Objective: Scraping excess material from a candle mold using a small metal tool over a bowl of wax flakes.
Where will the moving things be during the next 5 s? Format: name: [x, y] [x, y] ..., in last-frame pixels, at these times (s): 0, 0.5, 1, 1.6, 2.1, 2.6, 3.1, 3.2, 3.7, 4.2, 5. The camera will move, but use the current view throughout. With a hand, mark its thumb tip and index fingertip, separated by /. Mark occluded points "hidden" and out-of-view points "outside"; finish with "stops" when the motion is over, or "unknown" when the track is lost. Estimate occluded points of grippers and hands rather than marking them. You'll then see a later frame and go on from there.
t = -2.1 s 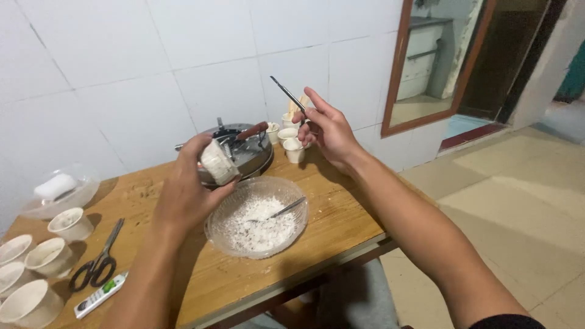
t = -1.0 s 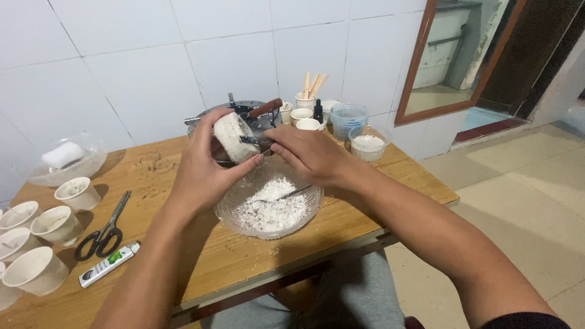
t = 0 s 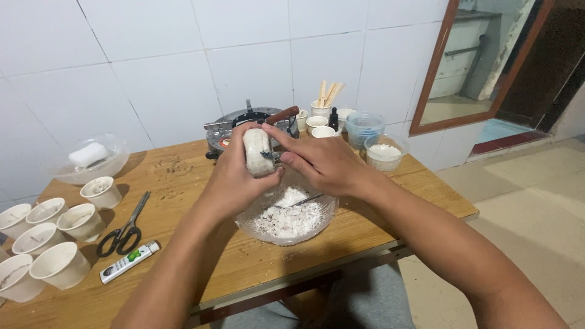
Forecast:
small metal scraping tool: [274, 156] [274, 157] [274, 162] [275, 165] [277, 159] [274, 170] [276, 163] stops
right hand: [286, 155]/[265, 125] [283, 158]/[262, 131] [282, 162]/[263, 129] [283, 165]/[263, 130] [284, 160]/[265, 131] [282, 170]/[265, 130] [287, 161]/[270, 126] [285, 160]/[267, 126] stops

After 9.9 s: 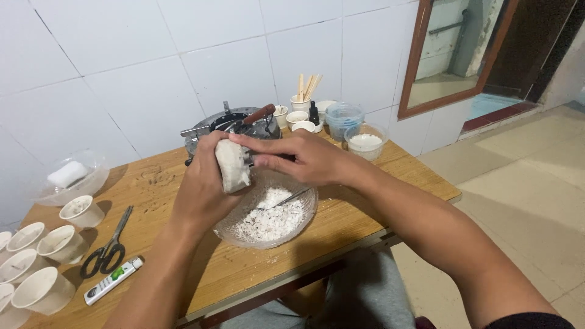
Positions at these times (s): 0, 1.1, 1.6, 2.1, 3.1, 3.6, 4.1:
left hand: [256, 177]/[227, 137] [252, 175]/[222, 133] [247, 175]/[221, 133] [251, 175]/[225, 134] [260, 174]/[223, 136] [341, 110]/[338, 71] unknown
right hand: [259, 162]/[236, 139] [253, 164]/[230, 132] [252, 161]/[230, 134] [251, 156]/[231, 132] [254, 164]/[231, 138] [268, 147]/[254, 125] [252, 140]/[235, 132]

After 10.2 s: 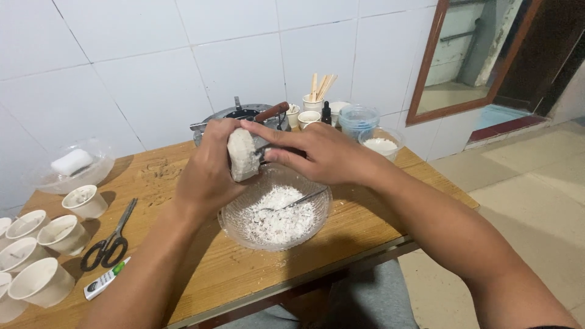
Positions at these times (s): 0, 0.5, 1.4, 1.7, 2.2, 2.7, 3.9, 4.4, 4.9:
white wax block: [243, 154] [244, 156] [251, 159] [252, 162] stops
small metal scraping tool: [263, 154] [263, 163] [267, 163] [268, 164] [268, 151] [269, 166] [271, 153] [271, 168] [273, 168]
left hand: [270, 168]/[243, 125] [266, 169]/[242, 126] [279, 173]/[249, 128] [282, 174]/[251, 129] [276, 172]/[248, 134] stops
right hand: [269, 158]/[248, 126] [270, 163]/[249, 130] [272, 168]/[247, 125] [273, 168]/[250, 128] [274, 159]/[250, 133] [271, 172]/[243, 133] [277, 163]/[251, 136] [277, 173]/[251, 134] [278, 173]/[250, 136]

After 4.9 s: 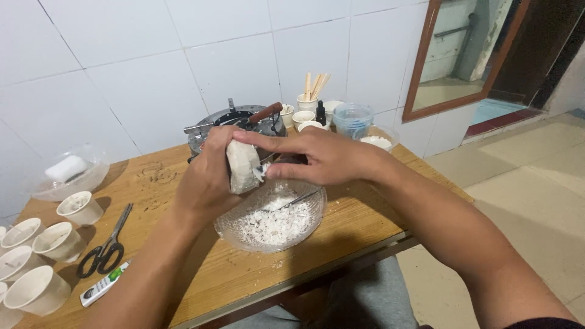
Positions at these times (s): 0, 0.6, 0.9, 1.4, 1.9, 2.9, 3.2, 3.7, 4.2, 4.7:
white wax block: [244, 166] [243, 168] [242, 168] [241, 169] [244, 169] [245, 164] [250, 157] [267, 146] [265, 145] [257, 154]
small metal scraping tool: [265, 169] [264, 162] [263, 161] [263, 172] [262, 161] [266, 170] [273, 170] [288, 150] [283, 156] [270, 152]
left hand: [270, 171]/[240, 133] [270, 171]/[240, 133] [270, 173]/[240, 134] [265, 169]/[237, 135] [266, 168]/[240, 136] [272, 174]/[240, 131] [270, 175]/[247, 127] [281, 160]/[255, 120] [280, 157]/[255, 118] [275, 162]/[254, 128]
right hand: [269, 174]/[241, 138] [270, 167]/[242, 140] [270, 165]/[242, 141] [270, 175]/[240, 143] [271, 165]/[241, 142] [272, 175]/[243, 136] [273, 178]/[258, 159] [290, 149]/[263, 114] [287, 159]/[256, 112] [277, 158]/[251, 125]

